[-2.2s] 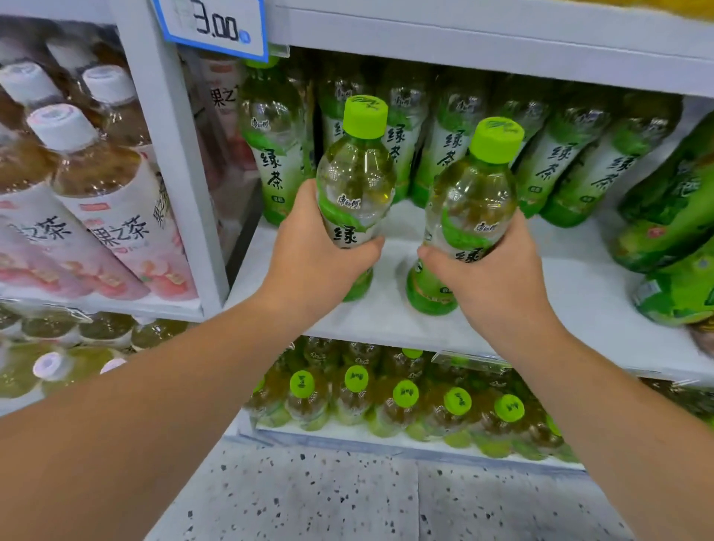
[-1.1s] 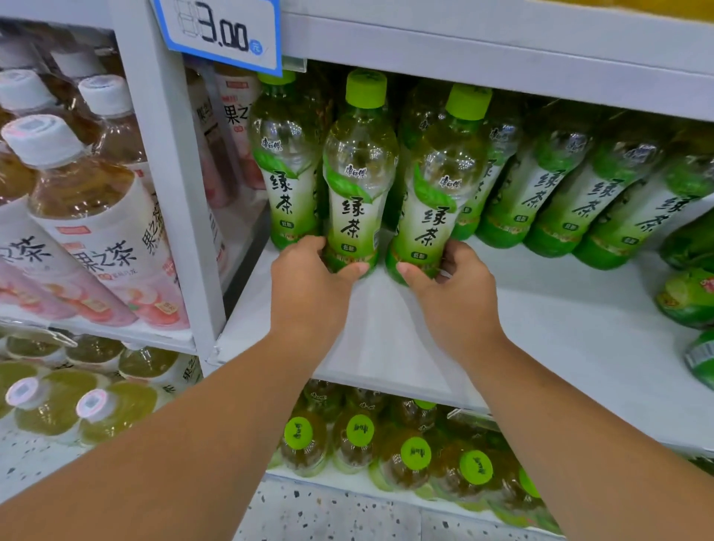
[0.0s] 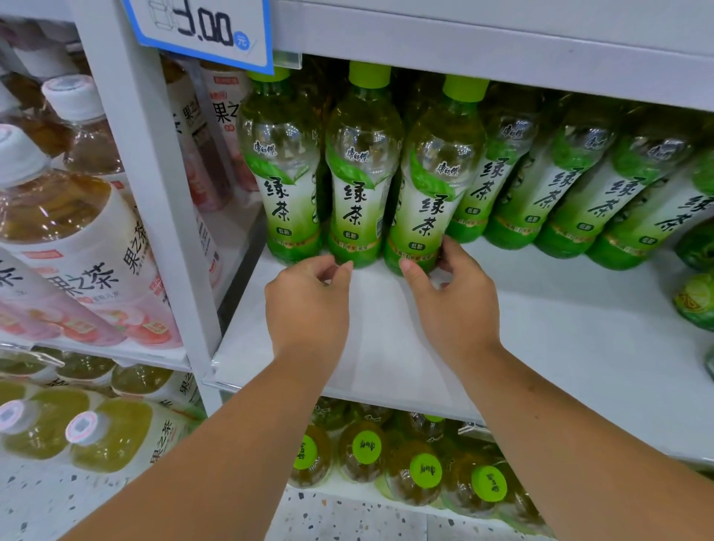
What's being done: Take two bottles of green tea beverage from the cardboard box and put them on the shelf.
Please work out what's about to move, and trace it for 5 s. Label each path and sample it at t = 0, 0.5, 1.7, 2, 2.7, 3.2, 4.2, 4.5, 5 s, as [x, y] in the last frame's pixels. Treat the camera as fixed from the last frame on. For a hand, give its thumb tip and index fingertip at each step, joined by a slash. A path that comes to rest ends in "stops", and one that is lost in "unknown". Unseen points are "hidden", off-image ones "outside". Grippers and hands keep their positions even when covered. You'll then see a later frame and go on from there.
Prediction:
green tea bottle: [360, 170] [362, 166] [373, 202] stops
green tea bottle: [436, 181] [436, 178] [444, 201] stops
left hand: [345, 259]/[348, 272] [343, 259]/[327, 247] outside unknown
right hand: [407, 258]/[426, 227] [404, 260]/[422, 232] outside unknown

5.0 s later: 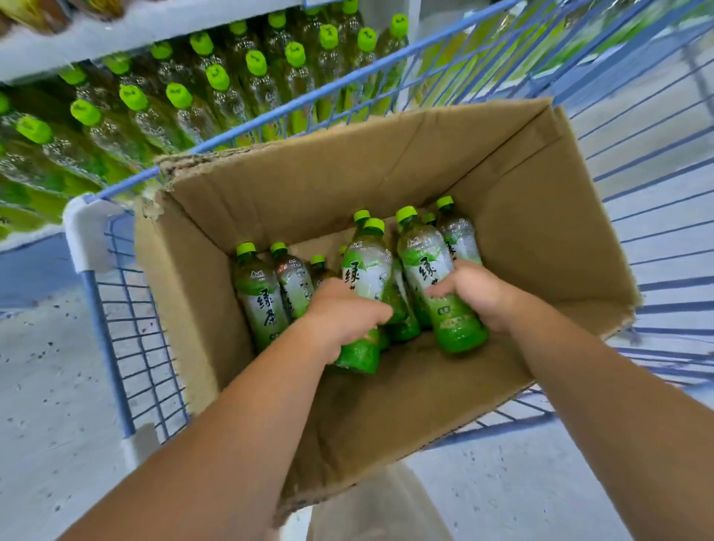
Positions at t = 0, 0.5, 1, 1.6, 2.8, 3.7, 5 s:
green tea bottle: [364, 296] [253, 280] hidden outside outside outside outside
green tea bottle: [435, 279] [386, 267] hidden outside outside outside outside
left hand: [381, 313]/[361, 308] [326, 304]/[256, 248] outside outside outside outside outside
right hand: [419, 297]/[427, 276] [362, 272]/[358, 258] unknown

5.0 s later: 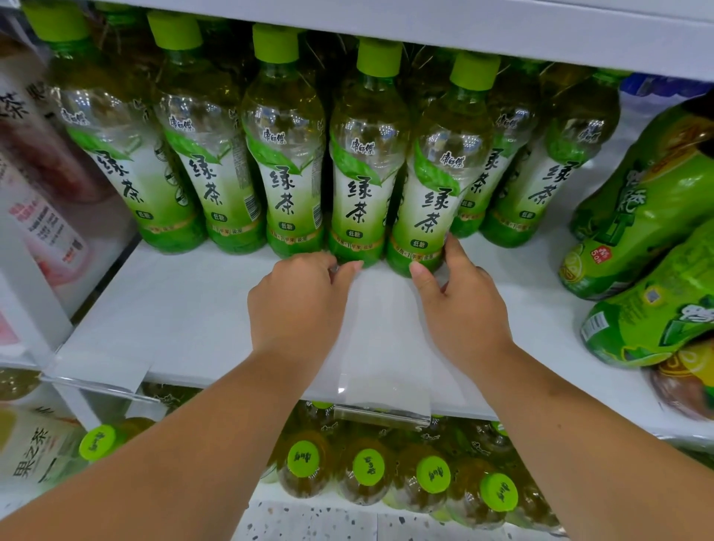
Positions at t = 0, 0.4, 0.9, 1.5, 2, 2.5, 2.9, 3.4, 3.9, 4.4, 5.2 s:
green tea bottle: [366, 158] [365, 165] [370, 188] stops
green tea bottle: [444, 170] [444, 173] [452, 184] stops
left hand: [356, 257]/[330, 293] [353, 259]/[333, 288] [339, 315]/[328, 284] outside unknown
right hand: [417, 263]/[438, 224] [415, 264]/[426, 230] [419, 317]/[428, 294] outside unknown

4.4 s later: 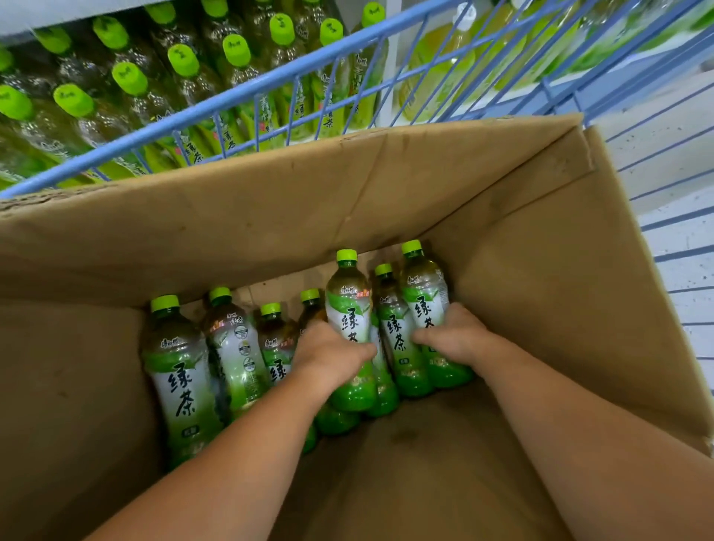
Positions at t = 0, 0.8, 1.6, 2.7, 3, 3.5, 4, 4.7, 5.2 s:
green tea bottle: [350, 330] [210, 406] hidden outside outside outside outside outside outside
green tea bottle: [431, 315] [372, 360] hidden outside outside outside outside outside outside
left hand: [377, 348]/[356, 347] [260, 454]/[216, 413] unknown
right hand: [406, 337]/[424, 326] [335, 405]/[344, 388] unknown

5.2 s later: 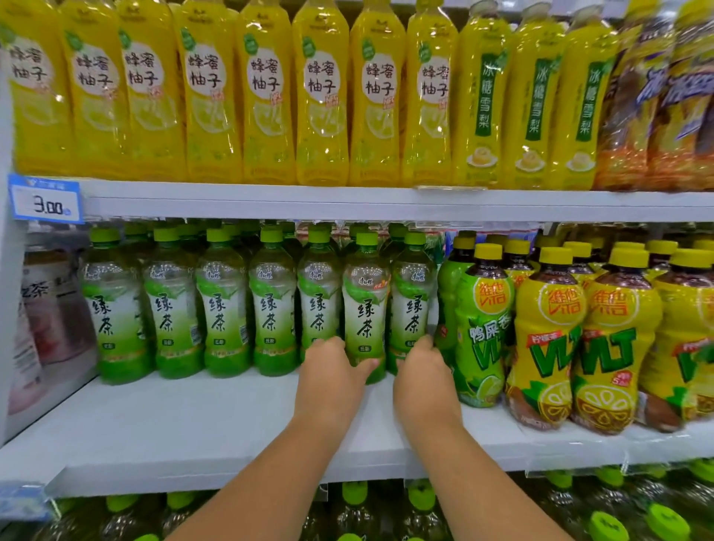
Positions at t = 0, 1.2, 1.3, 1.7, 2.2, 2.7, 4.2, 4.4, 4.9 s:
left hand: [378, 356]/[351, 369] [379, 342]/[354, 357] [379, 343]/[355, 357] [359, 344]/[354, 356] [354, 349]/[351, 349] [364, 395]/[366, 408] unknown
right hand: [410, 358]/[421, 342] [406, 349]/[422, 338] [406, 349]/[422, 338] [406, 343]/[417, 350] [405, 341]/[418, 339] [465, 448]/[458, 436] unknown

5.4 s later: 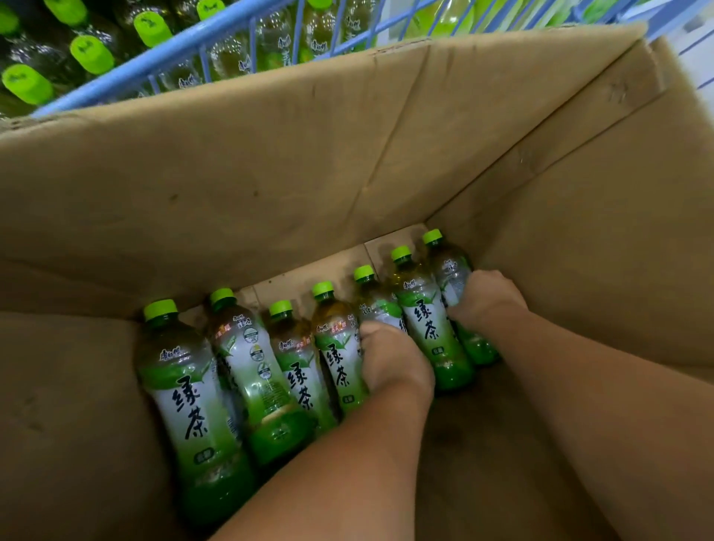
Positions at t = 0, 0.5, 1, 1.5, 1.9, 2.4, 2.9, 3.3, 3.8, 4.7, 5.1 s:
green tea bottle: [385, 323] [391, 348] [393, 376] outside hidden hidden hidden hidden hidden hidden hidden
green tea bottle: [457, 294] [483, 306] [511, 328] [514, 444] hidden hidden hidden hidden hidden hidden hidden
left hand: [405, 349]/[396, 337] [417, 348]/[377, 349] [433, 386]/[399, 369] outside/[274, 473] unknown
right hand: [447, 308]/[469, 297] [466, 313]/[495, 317] [495, 338]/[529, 361] [483, 449]/[474, 468] unknown

